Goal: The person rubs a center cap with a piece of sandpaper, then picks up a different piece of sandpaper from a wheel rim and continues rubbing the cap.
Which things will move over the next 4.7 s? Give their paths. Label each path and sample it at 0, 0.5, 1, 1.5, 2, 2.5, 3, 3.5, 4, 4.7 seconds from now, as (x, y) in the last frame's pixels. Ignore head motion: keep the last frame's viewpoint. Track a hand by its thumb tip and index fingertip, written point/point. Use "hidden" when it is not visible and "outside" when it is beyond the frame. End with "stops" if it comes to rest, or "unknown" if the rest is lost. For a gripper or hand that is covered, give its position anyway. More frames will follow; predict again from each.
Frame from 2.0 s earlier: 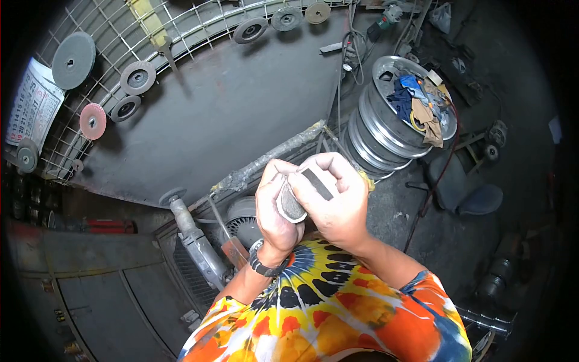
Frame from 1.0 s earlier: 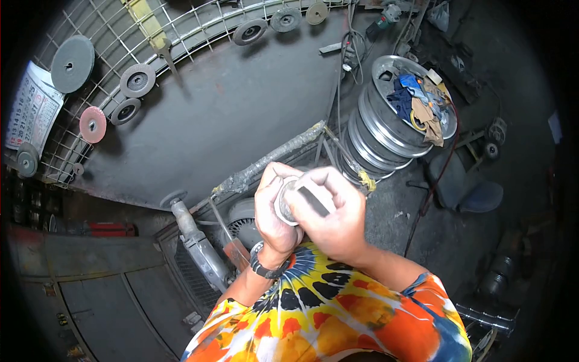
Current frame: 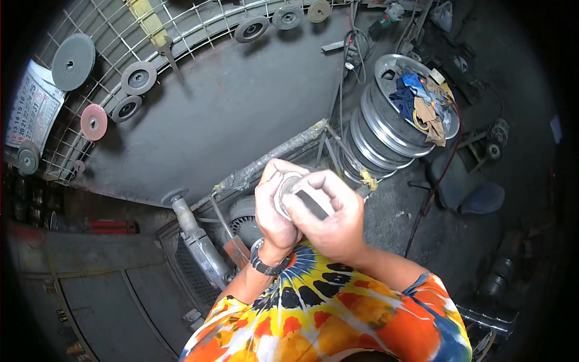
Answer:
round metal center cap: (289, 195) (290, 193) (290, 197) (288, 198) (285, 200) (284, 197) (280, 195) (277, 193) (280, 193) (288, 195)
dark gray sandpaper piece: (312, 204) (317, 195) (320, 180) (320, 185) (318, 194) (316, 205) (312, 210) (311, 208) (310, 197) (316, 190)
left hand: (274, 173)/(300, 174) (276, 172)/(302, 174) (264, 175)/(293, 173) (263, 175)/(295, 174) (260, 178)/(293, 177) (257, 174)/(290, 173) (255, 176)/(288, 172) (255, 175)/(287, 172) (258, 174)/(288, 171) (269, 173)/(297, 174)
right hand: (293, 193)/(301, 187) (295, 188)/(306, 180) (296, 176)/(307, 170) (298, 181)/(308, 173) (295, 187)/(307, 178) (294, 197)/(304, 187) (290, 205)/(299, 195) (289, 204)/(299, 194) (285, 193)/(298, 181) (293, 190)/(304, 178)

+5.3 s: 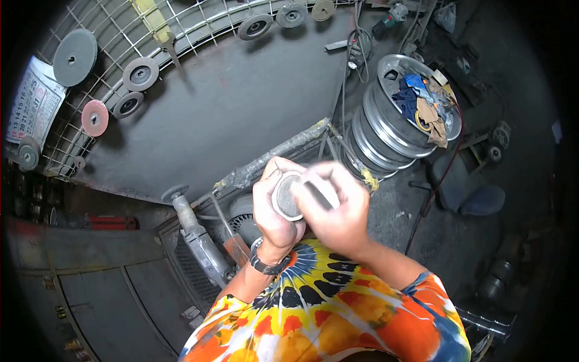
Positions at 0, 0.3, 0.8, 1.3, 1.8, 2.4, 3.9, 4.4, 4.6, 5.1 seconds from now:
round metal center cap: (289, 195) (287, 192) (287, 193) (288, 193) (268, 188) (276, 197) (312, 173) (413, 143) (439, 142) (451, 155)
dark gray sandpaper piece: (318, 194) (314, 206) (316, 195) (317, 189) (355, 193) (357, 184) (384, 188) (437, 166) (440, 170) (424, 167)
left hand: (266, 171)/(297, 172) (271, 171)/(300, 175) (269, 171)/(299, 174) (263, 171)/(294, 171) (246, 157)/(282, 161) (247, 168)/(284, 169) (289, 150)/(318, 151) (398, 124)/(418, 126) (428, 121)/(440, 127) (445, 140)/(446, 141)
right hand: (294, 192)/(305, 183) (293, 200)/(302, 193) (294, 183)/(305, 176) (292, 187)/(305, 177) (330, 196)/(336, 162) (312, 219)/(276, 192) (391, 183)/(391, 172) (439, 160)/(434, 160) (445, 165)/(447, 171) (435, 166)/(429, 162)

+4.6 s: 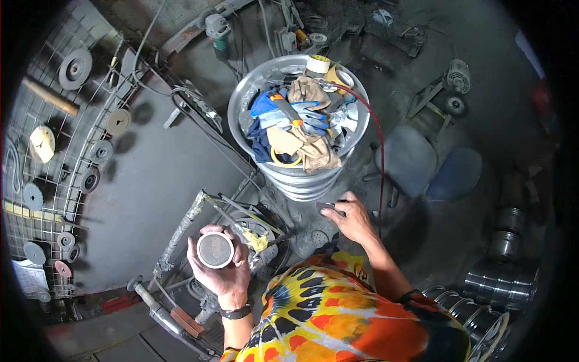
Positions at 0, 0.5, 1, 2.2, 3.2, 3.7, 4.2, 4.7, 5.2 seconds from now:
round metal center cap: (215, 250) (244, 256) (233, 282) (157, 350) (197, 258) (267, 174) (285, 138) (265, 149) (262, 162)
dark gray sandpaper piece: (329, 209) (307, 211) (294, 216) (183, 311) (335, 113) (297, 94) (297, 94) (306, 99) (315, 105)
tan cloth rag: (308, 91) (308, 91) (308, 91) (308, 91) (308, 91) (308, 91) (308, 91) (312, 96) (323, 102)
left hand: (187, 237)/(215, 227) (216, 249)/(242, 232) (203, 276)/(230, 259) (144, 344)/(150, 340) (176, 247)/(193, 241) (246, 163)/(262, 161) (265, 129)/(279, 132) (244, 144)/(257, 144) (238, 159)/(254, 155)
right hand: (323, 210)/(336, 210) (309, 214)/(306, 208) (290, 221)/(289, 216) (170, 315)/(168, 308) (341, 105)/(343, 101) (347, 96)/(349, 94) (312, 101)/(300, 81) (322, 94)/(310, 87) (324, 100)/(314, 94)

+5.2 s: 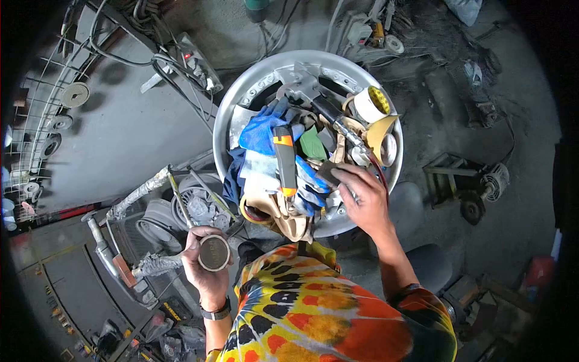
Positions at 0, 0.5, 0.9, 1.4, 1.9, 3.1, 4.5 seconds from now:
round metal center cap: (214, 252) (209, 276) (206, 284) (206, 292) (208, 293) (188, 304) (87, 286)
dark gray sandpaper piece: (328, 173) (315, 140) (315, 140) (315, 140) (315, 140) hidden hidden
purple sandpaper piece: hidden hidden hidden (326, 182) (360, 175) (210, 268) (86, 288)
tan cloth rag: (337, 195) (337, 187) (329, 220) (107, 298) stops
left hand: (187, 240)/(211, 230) (181, 267)/(205, 254) (178, 278)/(200, 263) (179, 285)/(199, 272) (177, 286)/(200, 272) (160, 293)/(183, 285) (77, 277)/(81, 278)
right hand: (343, 182)/(336, 169) (345, 139)/(349, 128) (331, 196)/(329, 190) (326, 188)/(335, 171) (368, 182)/(369, 183) (206, 271)/(205, 260) (85, 287)/(82, 282)

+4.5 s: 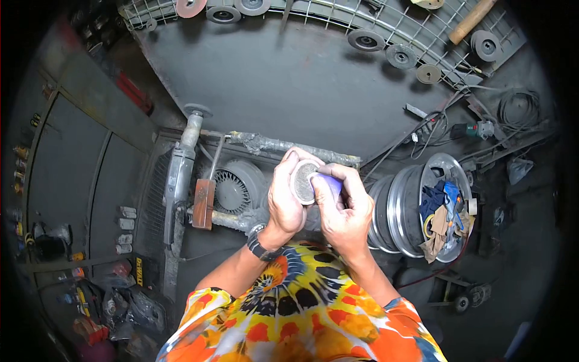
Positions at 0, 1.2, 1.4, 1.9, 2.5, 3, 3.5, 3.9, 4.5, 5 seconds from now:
round metal center cap: (306, 182) (297, 160) (296, 162) (301, 161) (300, 170) (298, 169) stops
purple sandpaper piece: (329, 185) (320, 176) (325, 164) (333, 170) (324, 179) (318, 189) (313, 188) (319, 167) (310, 186) (311, 181)
left hand: (287, 151)/(316, 162) (281, 130)/(300, 139) (280, 131)/(301, 142) (282, 128)/(313, 142) (286, 138)/(305, 145) (282, 138)/(300, 143) (279, 138)/(298, 143) (281, 140)/(298, 144) stops
right hand: (317, 180)/(325, 170) (300, 166)/(307, 162) (303, 158)/(310, 154) (318, 162)/(325, 153) (302, 173)/(311, 167) (297, 178)/(306, 172) (294, 175)/(303, 170) (297, 158)/(307, 153) (290, 176)/(299, 170) (291, 172)/(301, 166)

